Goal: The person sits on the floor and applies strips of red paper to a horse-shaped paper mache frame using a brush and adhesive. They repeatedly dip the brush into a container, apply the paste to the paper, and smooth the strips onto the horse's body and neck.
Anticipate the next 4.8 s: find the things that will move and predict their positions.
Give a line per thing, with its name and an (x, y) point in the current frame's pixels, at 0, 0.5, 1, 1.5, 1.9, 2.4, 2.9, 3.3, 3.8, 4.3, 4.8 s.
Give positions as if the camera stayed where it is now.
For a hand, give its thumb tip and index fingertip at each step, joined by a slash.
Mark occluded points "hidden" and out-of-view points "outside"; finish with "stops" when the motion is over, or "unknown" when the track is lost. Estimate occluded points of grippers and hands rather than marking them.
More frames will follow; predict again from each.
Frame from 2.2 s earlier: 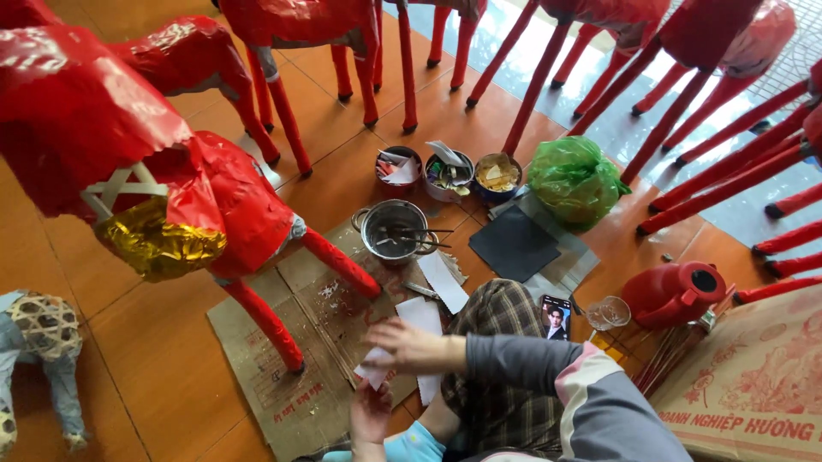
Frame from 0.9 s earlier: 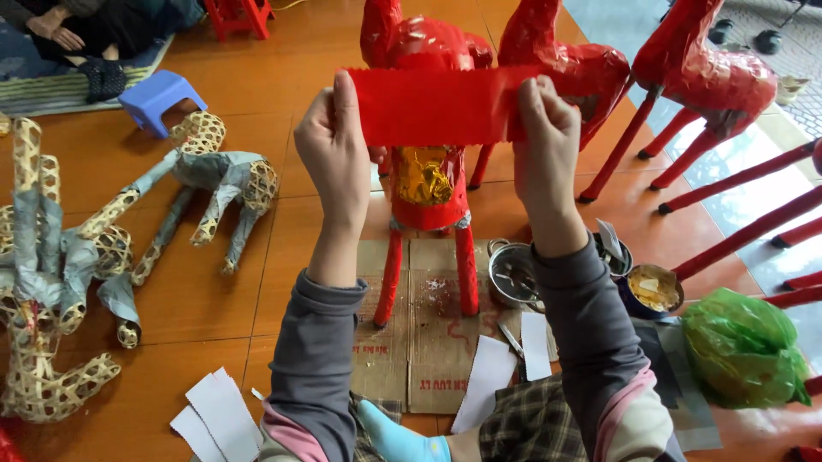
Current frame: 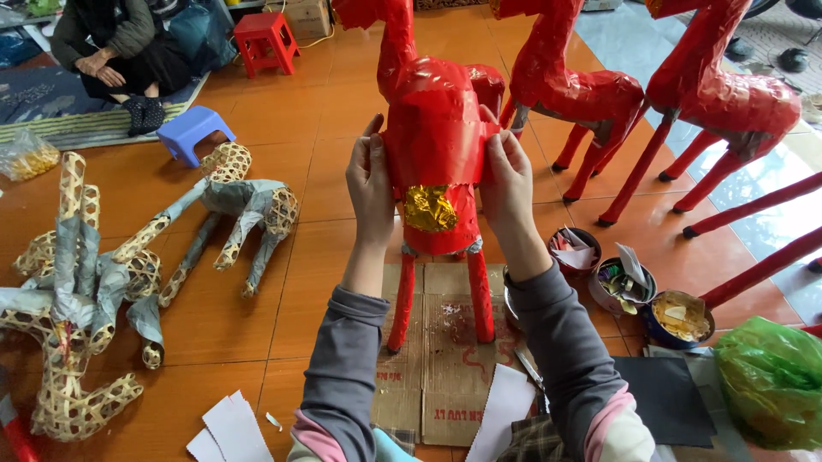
red paper strip with white back: (434, 151) (435, 149) (434, 150) (433, 152) (431, 155) (430, 184) hidden hidden hidden hidden hidden
red paper strip with white back: (501, 411) (501, 411) (501, 411) (501, 411) (501, 411) (501, 411) (507, 403) (486, 388) (449, 387) (455, 387) (453, 374)
thin glue brush: (553, 317) (553, 317) (553, 317) (553, 317) (553, 317) (553, 317) (553, 317) (553, 317) (549, 309) (519, 329) (537, 355)
left hand: (378, 133)/(395, 153) (377, 134)/(396, 156) (382, 129)/(396, 142) (385, 165)/(377, 127) (397, 168)/(379, 129) (385, 217)/(381, 196) (448, 414)/(454, 411) (469, 399)/(471, 399) (444, 409)/(429, 388) (447, 411)/(430, 385) (448, 395)/(435, 371)
right hand: (496, 133)/(486, 144) (491, 134)/(483, 141) (486, 134)/(493, 117) (501, 147)/(494, 111) (485, 158)/(491, 125) (483, 206)/(495, 176) (493, 428)/(492, 424) (468, 421)/(470, 419) (560, 333)/(554, 317) (526, 358)/(526, 347) (541, 365)/(531, 355)

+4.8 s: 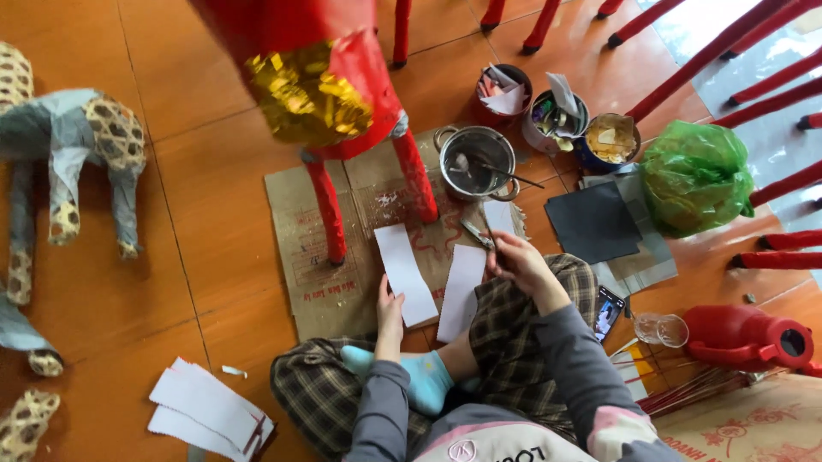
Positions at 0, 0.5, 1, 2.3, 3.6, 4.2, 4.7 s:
red paper strip with white back: (406, 275) (399, 270) (397, 268) (396, 270) (399, 270) (401, 292) (392, 273)
thin glue brush: (488, 231) (399, 254) (438, 319) (413, 257) (416, 251) (503, 208) (461, 217)
left hand: (405, 294)/(385, 274) (401, 290)/(388, 289) (406, 298)/(406, 299) (404, 295)/(402, 296) (407, 294)/(402, 295) (393, 289)/(399, 286) (383, 264)/(392, 276)
right hand: (495, 241)/(482, 233) (431, 273)/(415, 259) (472, 340)/(456, 330) (443, 290)/(430, 268) (442, 283)/(430, 260) (515, 232)/(511, 221) (415, 275)/(408, 266)

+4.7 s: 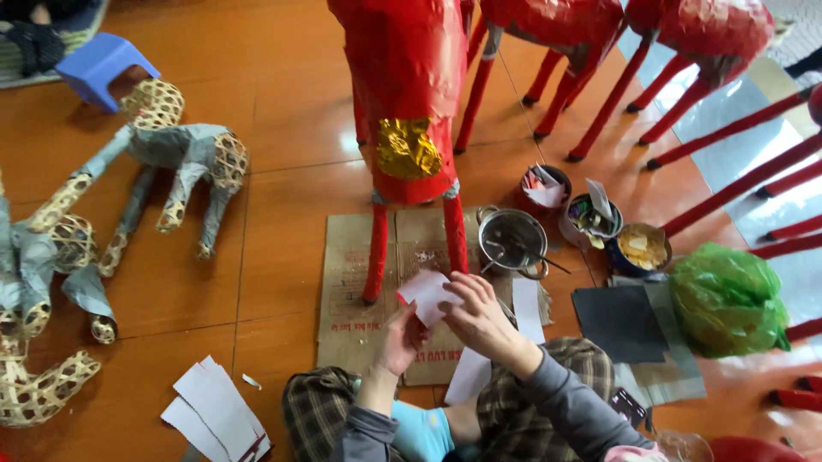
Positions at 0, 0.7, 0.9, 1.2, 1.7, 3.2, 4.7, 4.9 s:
red paper strip with white back: (426, 296) (415, 237) (417, 138) (407, 117) stops
left hand: (416, 299)/(421, 312) (330, 236)/(346, 215) (291, 150)/(322, 138) (319, 113)/(329, 116) (337, 93)/(351, 97) (370, 106)/(366, 78) (321, 87)/(334, 77) (366, 98)/(334, 78)
right hand: (442, 310)/(439, 299) (517, 215)/(511, 213) (539, 129)/(532, 120) (504, 107)/(493, 108) (468, 105)/(452, 107) (436, 98)/(427, 107) (472, 120)/(458, 99) (456, 134)/(450, 96)

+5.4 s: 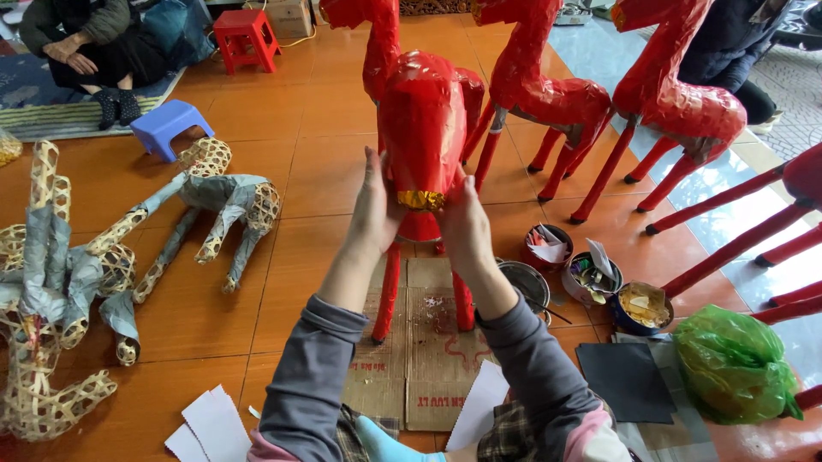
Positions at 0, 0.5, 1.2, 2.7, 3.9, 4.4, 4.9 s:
red paper horse with gold foil muzzle: (421, 157) (421, 157) (421, 157) (421, 157) (421, 157) (434, 177) (369, 179)
left hand: (364, 125)/(393, 126) (404, 125)/(379, 103) (381, 125)/(376, 126) (381, 120)/(376, 92) (382, 206)/(411, 207) (475, 235)/(453, 226) (392, 216)/(394, 224)
right hand: (471, 174)/(457, 155) (496, 136)/(465, 127) (490, 140)/(474, 134) (473, 146)/(483, 113) (492, 266)/(483, 251) (560, 346)/(543, 339) (550, 345)/(536, 338)

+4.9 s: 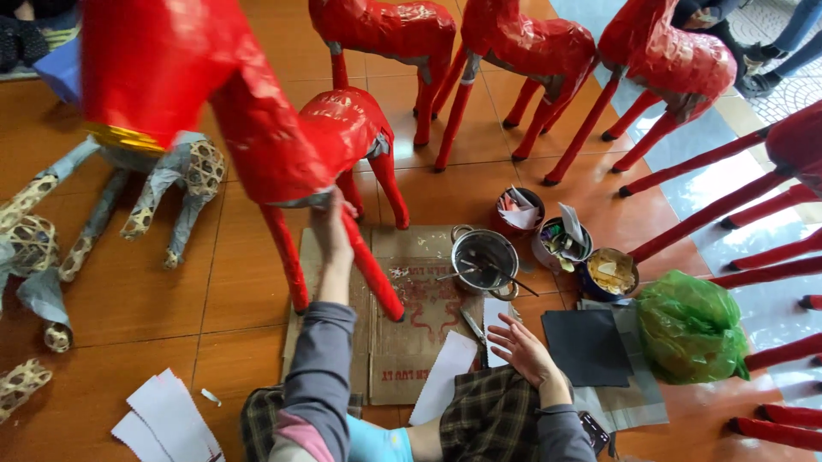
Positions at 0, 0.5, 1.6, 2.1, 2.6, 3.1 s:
red paper horse with gold foil muzzle: (289, 154) (280, 228) (319, 242) (258, 201) (271, 240) (274, 232)
left hand: (336, 190)/(340, 198) (242, 292)/(275, 280) (292, 344)/(276, 330) (216, 295)/(157, 268) (334, 338)/(326, 324) (338, 324)/(347, 320)
right hand: (513, 326)/(499, 316) (506, 328)/(498, 318) (397, 327)/(402, 316) (343, 344)/(346, 340) (345, 313)/(345, 314) (346, 305)/(353, 297)

